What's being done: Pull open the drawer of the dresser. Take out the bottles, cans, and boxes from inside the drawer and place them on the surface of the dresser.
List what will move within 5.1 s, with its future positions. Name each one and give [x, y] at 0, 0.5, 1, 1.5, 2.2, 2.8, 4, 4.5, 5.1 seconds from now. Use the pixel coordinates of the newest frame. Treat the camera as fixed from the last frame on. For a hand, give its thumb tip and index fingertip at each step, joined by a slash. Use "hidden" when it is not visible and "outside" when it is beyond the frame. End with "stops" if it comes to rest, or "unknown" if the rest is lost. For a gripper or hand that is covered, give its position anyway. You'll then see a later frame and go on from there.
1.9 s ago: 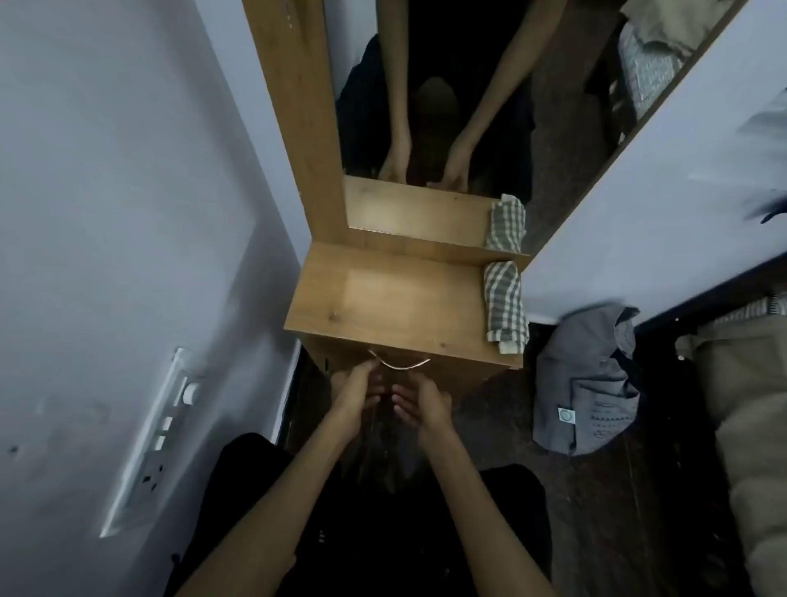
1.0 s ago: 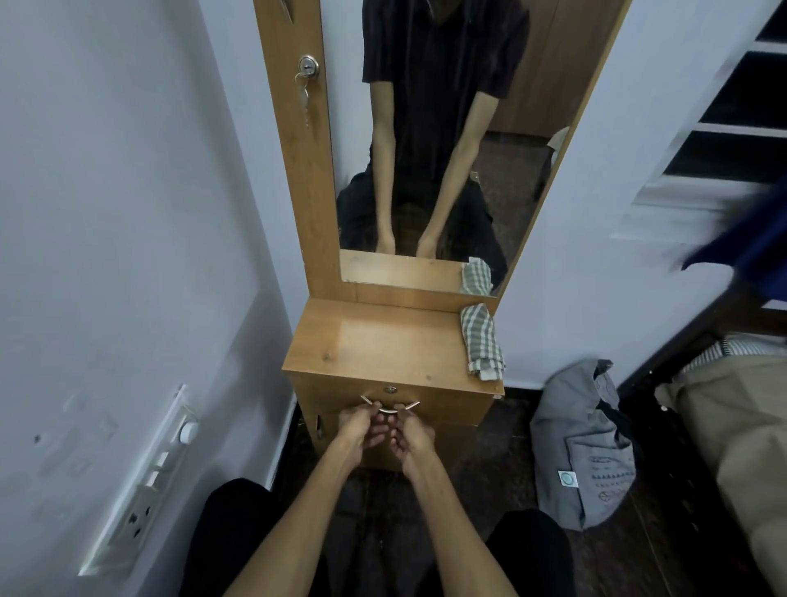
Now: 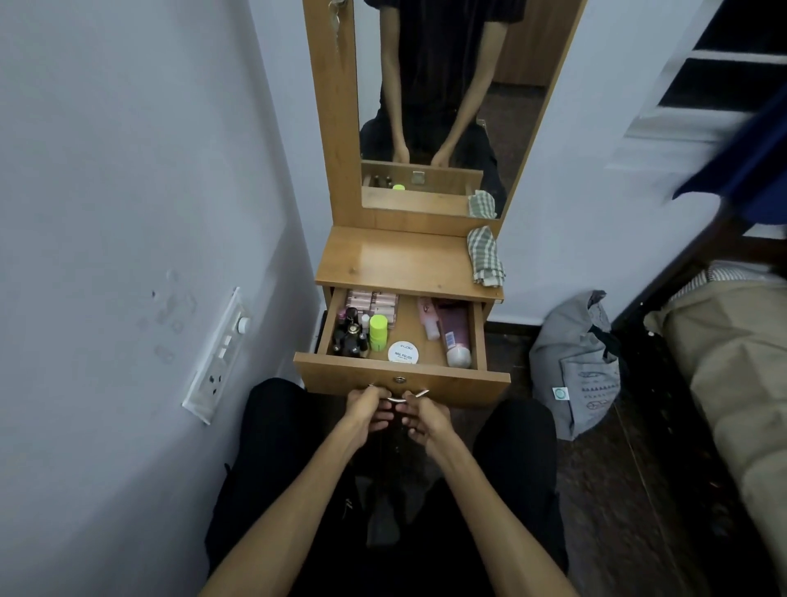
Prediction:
wooden drawer: [402, 369] [401, 399] [399, 404] stops
small black can: [352, 318] [352, 318] [352, 318] [352, 318] [352, 318] [338, 327] [335, 304] [342, 235] [333, 204]
neon green bottle: [379, 332] [379, 332] [379, 332] [379, 332] [379, 332] [376, 358] [381, 336] [367, 259] [355, 215]
left hand: [388, 395]/[391, 397] [386, 431]/[391, 436] [385, 434]/[391, 439] [375, 428]/[380, 432] [339, 348]/[342, 343] [348, 345]/[345, 327] [347, 318]/[340, 310] [350, 245]/[343, 238] [336, 205]/[331, 203]
right hand: [404, 395]/[401, 403] [403, 432]/[400, 439] [403, 432]/[398, 440] [400, 430]/[392, 442] [382, 354]/[382, 347] [369, 356]/[379, 341] [373, 330]/[383, 325] [359, 247]/[368, 244] [352, 205]/[359, 204]

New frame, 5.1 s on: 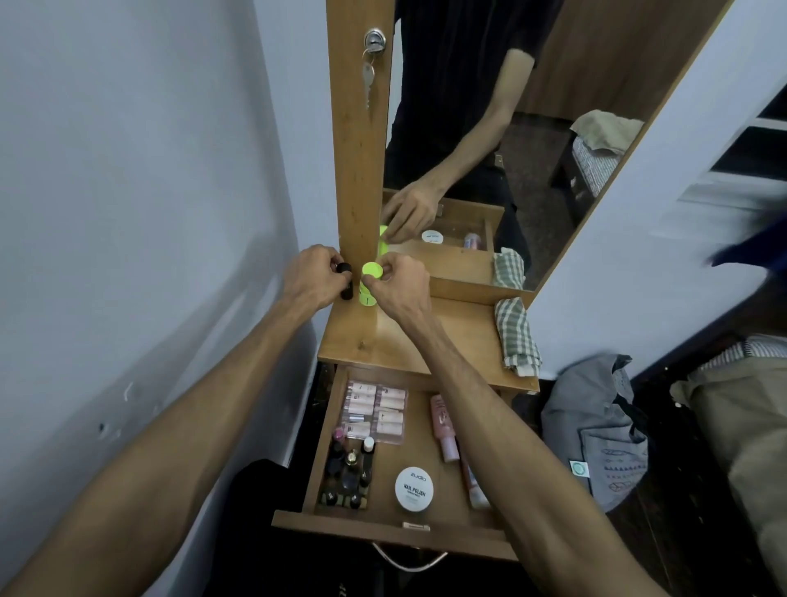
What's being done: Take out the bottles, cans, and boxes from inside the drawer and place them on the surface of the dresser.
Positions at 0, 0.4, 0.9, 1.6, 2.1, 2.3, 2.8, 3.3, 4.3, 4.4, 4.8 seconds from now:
red bottle with pink cap: [339, 437] [339, 437] [339, 437] [336, 431] [334, 427] [336, 426] [352, 417] [344, 318] [348, 284] stops
dark nail polish with white cap: [368, 449] [368, 449] [368, 449] [368, 449] [369, 445] [368, 443] [373, 423] [369, 321] [358, 291] stops
left hand: [347, 272]/[342, 268] [349, 267]/[341, 263] [354, 273]/[335, 260] [350, 404]/[357, 402] [338, 436]/[339, 427] [345, 433]/[343, 424] [350, 414]/[348, 410] [343, 310]/[340, 310] [349, 283]/[342, 273] [346, 286]/[341, 276] [340, 350]/[349, 349]
right hand: [368, 276]/[375, 273] [361, 272]/[370, 268] [369, 286]/[378, 263] [369, 408]/[365, 404] [376, 457]/[367, 441] [375, 451]/[371, 442] [375, 419]/[378, 417] [369, 313]/[372, 313] [360, 291]/[357, 276] [360, 296]/[356, 281] [362, 349]/[359, 349]

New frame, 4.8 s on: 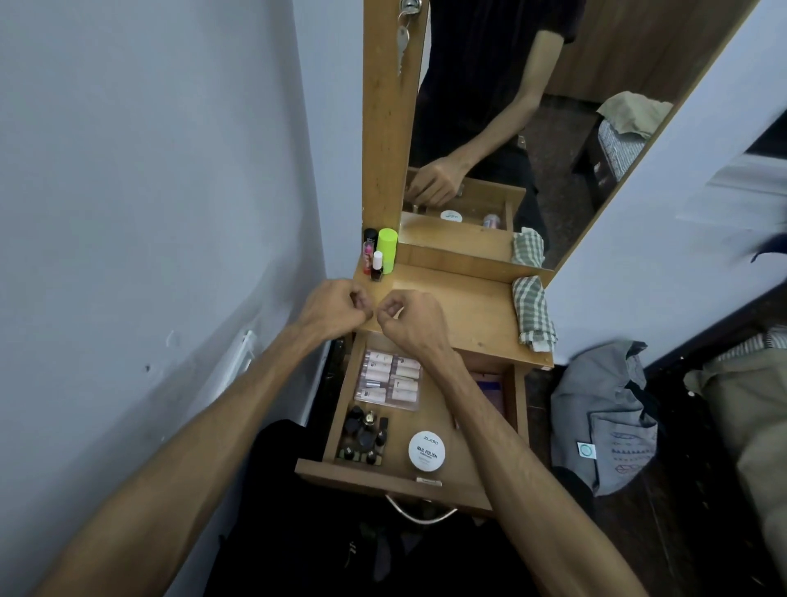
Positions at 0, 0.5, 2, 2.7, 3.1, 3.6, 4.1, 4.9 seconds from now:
silvery nail polish with black cap: [354, 415] hidden [362, 379] [362, 277] [364, 271] [363, 270] [364, 262] [364, 262]
small gold-capped bottle: [369, 420] [369, 420] [374, 376] [381, 279] [375, 274] stops
left hand: [362, 315]/[370, 315] [361, 411]/[358, 402] [366, 363]/[363, 359] [359, 266]/[358, 266] [365, 259]/[364, 256] [363, 261]/[358, 250] [357, 335]/[367, 335] [348, 429]/[359, 418]
right hand: [383, 314]/[380, 315] [379, 412]/[383, 405] [371, 382]/[379, 374] [373, 279]/[382, 277] [373, 272]/[377, 272] [376, 273]/[384, 269] [393, 347]/[387, 349] [400, 433]/[379, 414]

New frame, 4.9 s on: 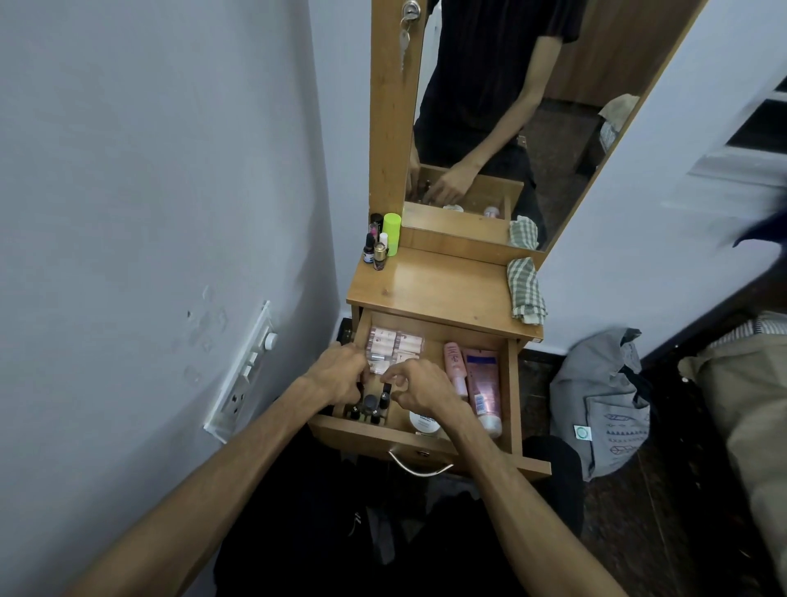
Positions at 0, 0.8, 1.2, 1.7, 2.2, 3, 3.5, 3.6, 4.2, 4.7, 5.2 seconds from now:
brown nail polish with round black cap: hidden [360, 339] [357, 263] [365, 251] stops
peach nail polish with square black cap: [386, 390] [388, 342] [381, 272] [376, 258] stops
grey bottle with dark cap: [370, 404] [370, 404] [370, 404] [370, 404] [370, 404] [370, 404] [371, 401] [371, 401] [373, 395] [373, 339] [358, 271]
clear nail polish with black cap: [384, 404] [384, 404] [384, 404] [384, 404] [384, 404] [384, 404] [383, 401] [383, 401] [384, 397] [393, 346] [376, 275]
left hand: [354, 391]/[364, 382] [363, 345]/[361, 334] [361, 271]/[358, 261] [368, 257]/[367, 247] [368, 261]/[364, 247] [364, 352]/[372, 349] [367, 402]/[375, 388] [373, 402]/[379, 388] [377, 397]/[378, 387] [375, 342]/[375, 333] [364, 275]/[358, 265]
right hand: [401, 396]/[382, 380] [394, 341]/[390, 335] [381, 273]/[379, 266] [375, 261]/[377, 257] [373, 261]/[380, 257] [389, 360]/[384, 360] [393, 407]/[386, 398] [392, 405]/[386, 397] [391, 398]/[383, 390] [397, 341]/[399, 338] [378, 269]/[378, 265]

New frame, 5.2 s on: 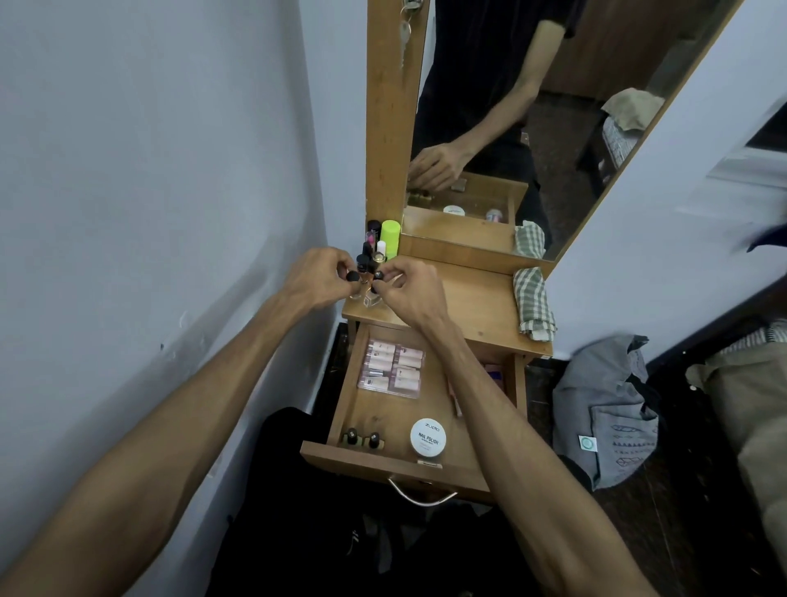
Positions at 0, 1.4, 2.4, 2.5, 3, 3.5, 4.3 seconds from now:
green nail polish with black cap: [352, 437] [352, 437] [355, 432] [358, 426] [350, 333] [355, 298] [357, 294]
yellow nail polish with black cap: [374, 441] [374, 441] [378, 431] [382, 425] [391, 340] [387, 303] [383, 293]
left hand: [361, 289]/[354, 279] [356, 297]/[347, 287] [356, 430]/[360, 424] [358, 424]/[361, 417] [342, 328]/[347, 318] [351, 293]/[359, 281] [354, 285]/[363, 272]
right hand: [376, 284]/[376, 279] [392, 318]/[385, 315] [383, 428]/[378, 424] [385, 419]/[381, 414] [396, 331]/[398, 329] [386, 285]/[392, 289] [379, 278]/[389, 271]

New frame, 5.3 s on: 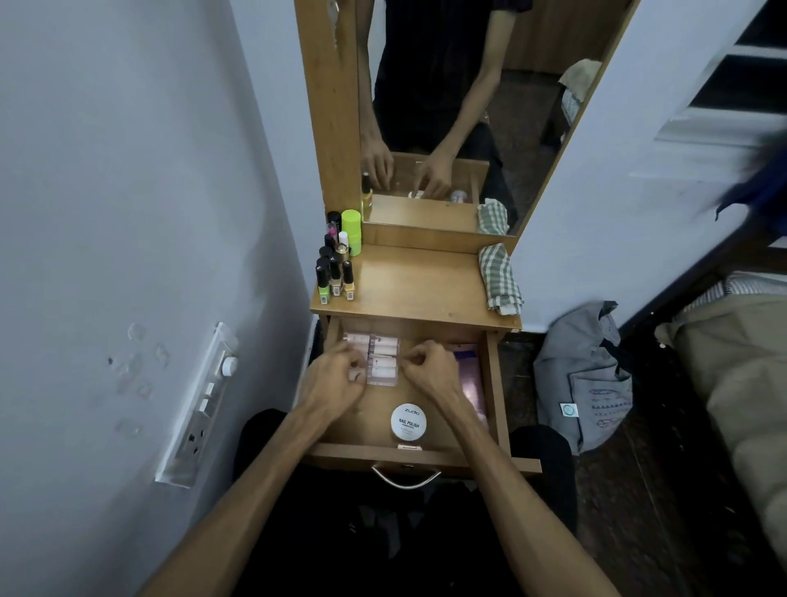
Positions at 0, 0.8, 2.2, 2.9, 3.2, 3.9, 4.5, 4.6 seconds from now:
clear box of pink tubes: [373, 358] [370, 355] [393, 262] stops
round white tin: [408, 422] [408, 422] [408, 422] [408, 422] [408, 422] [414, 420] [387, 309] [385, 301]
left hand: [361, 374]/[366, 365] [355, 393]/[364, 363] [402, 310]/[393, 285] [399, 321]/[396, 305] [408, 380]/[408, 368] [417, 440]/[409, 408] [399, 329]/[388, 286] [395, 318]/[387, 279]
right hand: [404, 363]/[403, 364] [384, 364]/[385, 371] [413, 263]/[415, 276] [424, 281]/[422, 280] [439, 337]/[434, 338] [458, 406]/[467, 384] stops

